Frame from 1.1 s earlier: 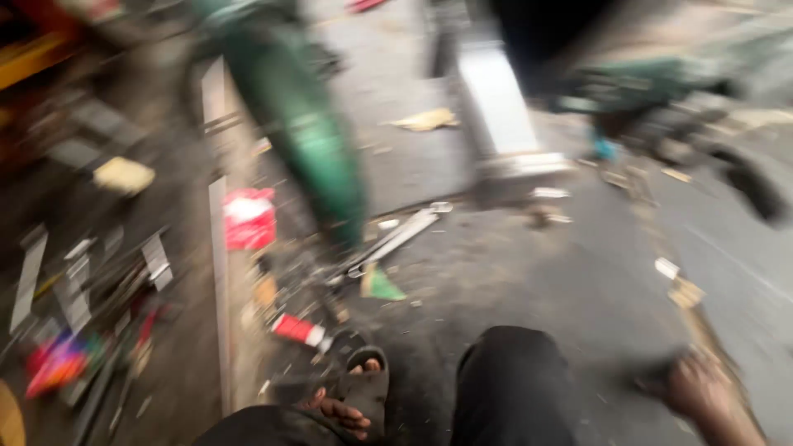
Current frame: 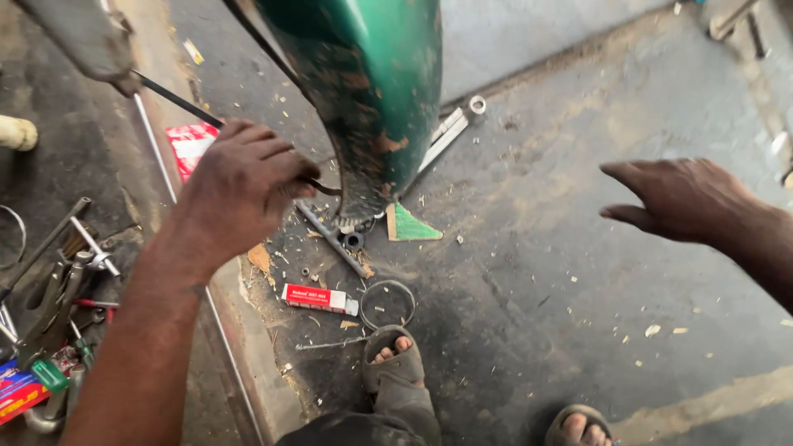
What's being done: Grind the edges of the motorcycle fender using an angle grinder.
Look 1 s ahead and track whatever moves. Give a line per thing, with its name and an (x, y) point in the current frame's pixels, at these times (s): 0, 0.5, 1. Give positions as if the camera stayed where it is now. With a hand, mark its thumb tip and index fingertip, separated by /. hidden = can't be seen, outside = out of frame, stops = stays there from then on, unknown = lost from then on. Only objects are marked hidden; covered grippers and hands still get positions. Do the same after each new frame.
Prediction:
green motorcycle fender: (365, 87) (307, 98) (196, 94)
left hand: (303, 183)/(309, 171) (308, 172)/(304, 165) (280, 186)/(284, 177)
right hand: (608, 219)/(613, 170) (600, 222)/(611, 190) (612, 226)/(633, 193)

